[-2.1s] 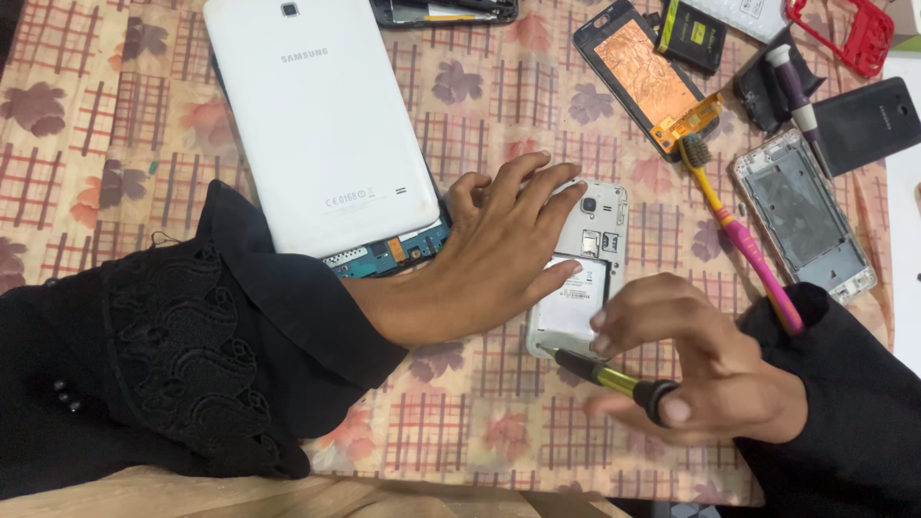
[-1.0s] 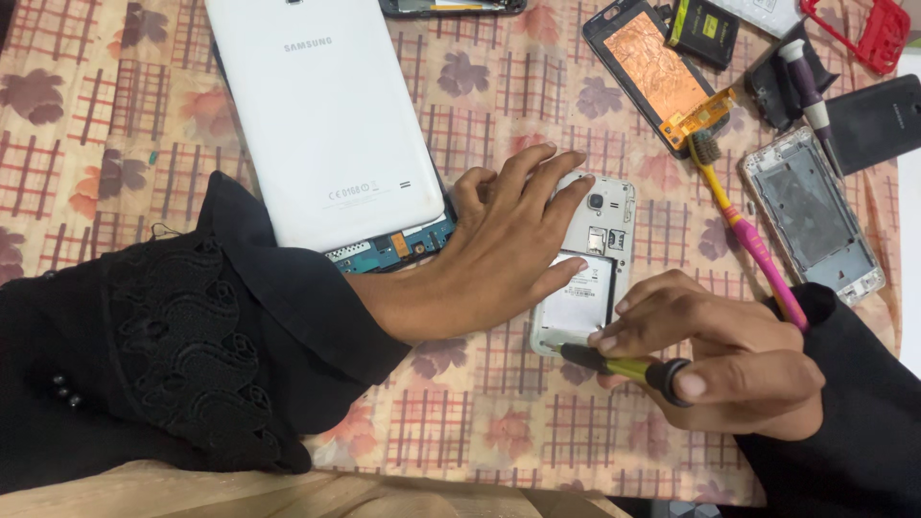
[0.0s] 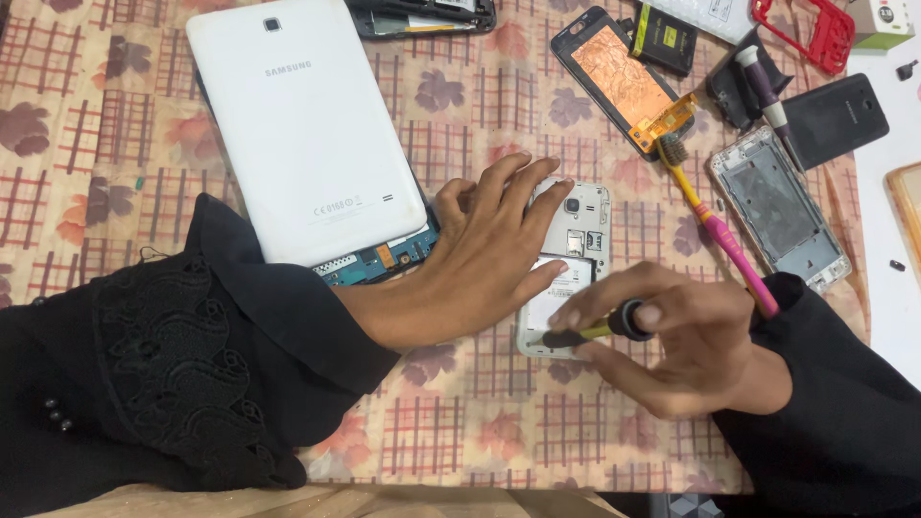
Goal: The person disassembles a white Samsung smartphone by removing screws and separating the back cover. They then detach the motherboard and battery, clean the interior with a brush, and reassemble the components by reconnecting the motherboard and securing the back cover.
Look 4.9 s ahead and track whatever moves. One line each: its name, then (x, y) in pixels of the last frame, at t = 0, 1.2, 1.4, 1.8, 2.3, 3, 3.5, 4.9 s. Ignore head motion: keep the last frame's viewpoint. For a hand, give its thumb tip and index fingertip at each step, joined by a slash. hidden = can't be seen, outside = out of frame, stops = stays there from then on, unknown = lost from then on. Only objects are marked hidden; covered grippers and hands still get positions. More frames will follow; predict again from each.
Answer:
green and black screwdriver: (593, 329) (696, 242) (624, 314) (602, 352) (598, 351) (585, 369) (599, 358) (735, 189)
left hand: (556, 273)/(559, 186) (555, 269)/(578, 210) (552, 268)/(577, 208) (552, 270)/(567, 196) (554, 269)/(566, 193) (553, 271)/(565, 193) (553, 270)/(567, 191) (552, 270)/(579, 206)
right hand: (585, 349)/(653, 306) (631, 297)/(721, 199) (598, 350)/(646, 260) (566, 375)/(623, 332) (570, 375)/(629, 339) (574, 396)/(621, 367) (577, 373)/(628, 340) (646, 236)/(640, 216)

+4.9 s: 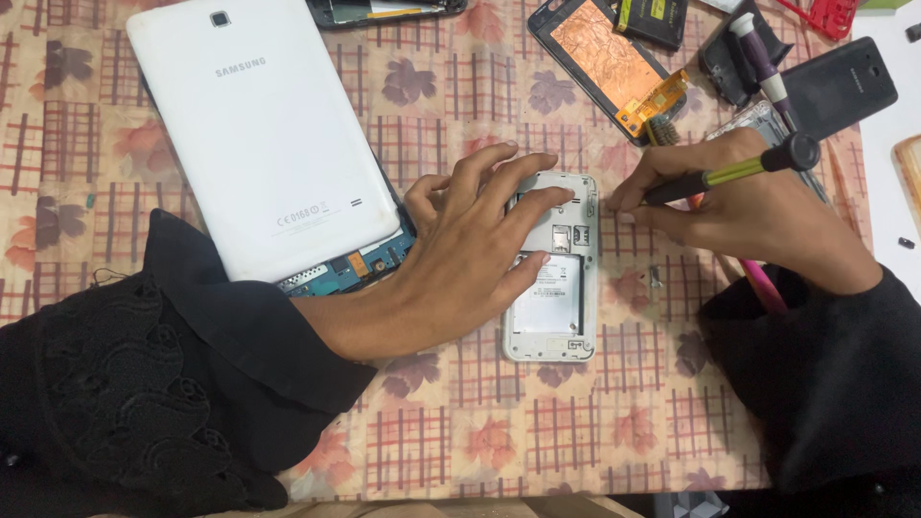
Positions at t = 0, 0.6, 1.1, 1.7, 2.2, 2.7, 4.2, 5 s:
green and black screwdriver: (724, 173) (739, 168) (753, 97) (658, 317) (619, 360) (621, 371) (615, 344) (612, 334)
white smartphone with open back: (553, 266) (553, 268) (553, 267) (547, 249) stops
left hand: (538, 263)/(562, 197) (538, 264)/(560, 196) (548, 277)/(557, 199) (544, 266)/(550, 188) (545, 266)/(549, 191) (547, 265)/(550, 190) (557, 296)/(550, 189) (550, 285)/(551, 188)
right hand: (634, 224)/(627, 204) (632, 225)/(655, 204) (666, 153)/(671, 105) (607, 345)/(676, 242) (669, 357)/(574, 340) (664, 398)/(647, 380) (606, 367)/(658, 332) (592, 360)/(655, 322)

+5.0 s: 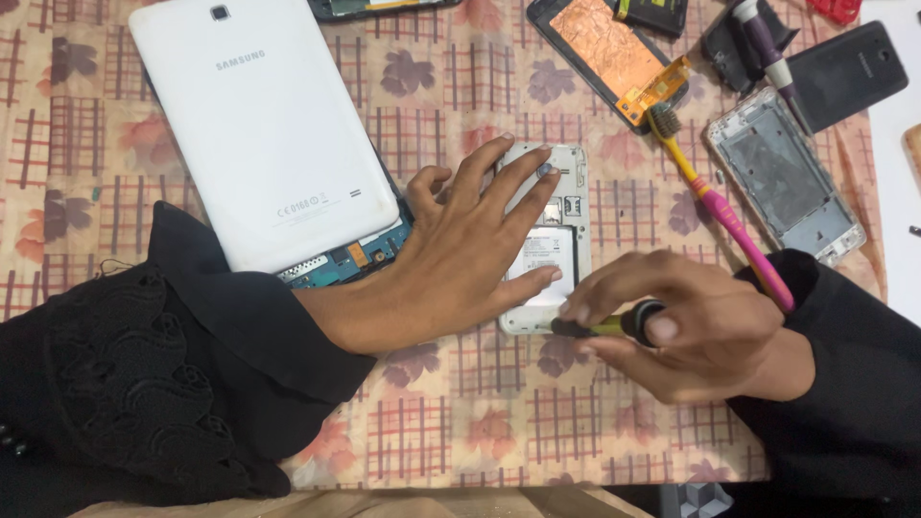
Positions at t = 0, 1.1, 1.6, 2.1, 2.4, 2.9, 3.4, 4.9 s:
green and black screwdriver: (604, 325) (611, 345) (607, 334) (660, 319) (565, 348) (535, 348) (527, 347) (704, 206)
left hand: (546, 278)/(547, 180) (544, 279)/(547, 180) (544, 277)/(545, 180) (541, 271)/(546, 180) (541, 261)/(550, 180) (539, 260)/(548, 180) (537, 262)/(549, 181) (556, 311)/(546, 182)
right hand: (585, 352)/(645, 312) (612, 347)/(652, 340) (587, 346)/(634, 340) (635, 333)/(675, 309) (581, 350)/(549, 323) (545, 363)/(524, 320) (551, 351)/(527, 318) (678, 226)/(727, 118)

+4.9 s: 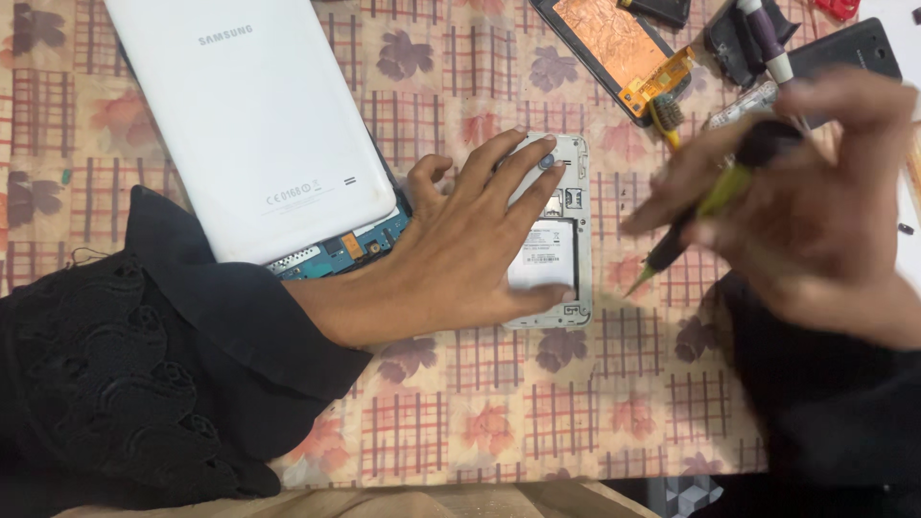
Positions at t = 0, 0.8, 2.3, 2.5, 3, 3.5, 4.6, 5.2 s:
green and black screwdriver: (712, 201) (661, 338) (635, 353) (646, 349) (651, 354) (654, 353) (675, 329) (642, 361)
right hand: (683, 221)/(742, 111) (642, 368)/(681, 338) (680, 381)/(685, 361) (667, 359)/(692, 360) (699, 358)/(714, 349) (691, 362)/(699, 349) (603, 344)/(632, 313) (604, 381)/(711, 367)

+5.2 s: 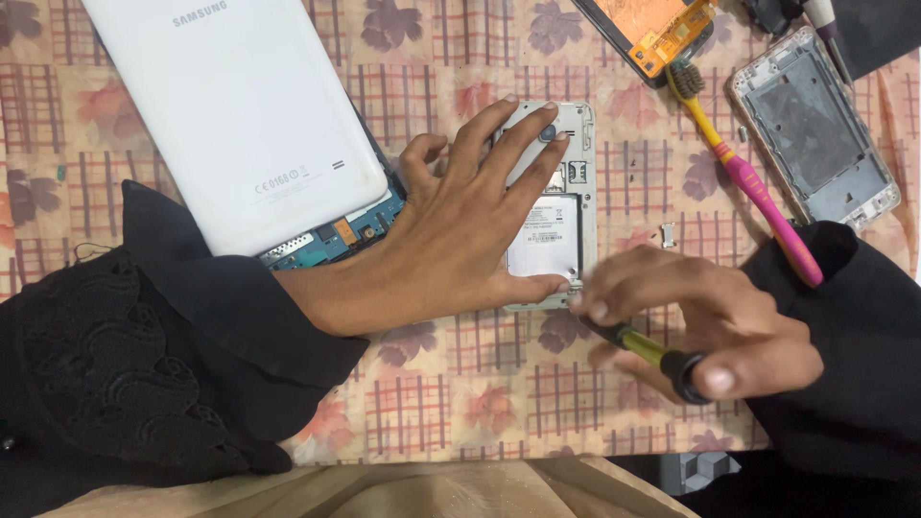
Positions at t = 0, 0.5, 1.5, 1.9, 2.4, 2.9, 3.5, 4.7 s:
green and black screwdriver: (638, 344) (644, 337) (725, 128) (723, 124) (758, 119) (772, 99) (791, 85) (669, 297)
right hand: (601, 363)/(705, 351) (613, 362)/(676, 332) (684, 156)/(830, 49) (635, 160)/(654, 132) (651, 166)/(670, 148) (644, 166)/(681, 144) (652, 160)/(686, 142) (716, 294)/(620, 292)

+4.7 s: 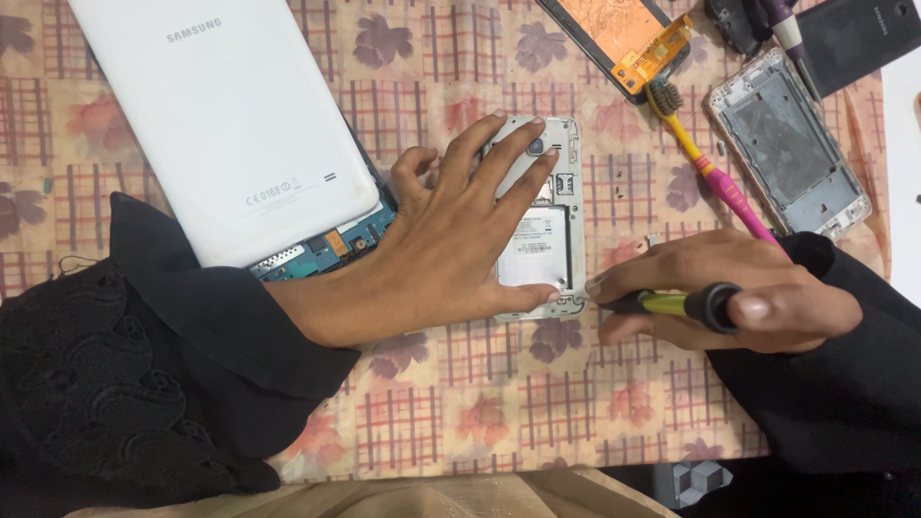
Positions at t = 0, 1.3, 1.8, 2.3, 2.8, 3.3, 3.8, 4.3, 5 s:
green and black screwdriver: (662, 304) (650, 312) (667, 307) (651, 311) (659, 288) (656, 309) (659, 307) (664, 309) (657, 325)
right hand: (708, 301)/(614, 299) (647, 329)/(710, 310) (670, 311)/(698, 290) (634, 338)/(699, 308) (670, 308)/(714, 262) (633, 336)/(698, 308) (656, 332)/(704, 303) (663, 326)/(720, 297) (729, 338)/(721, 341)

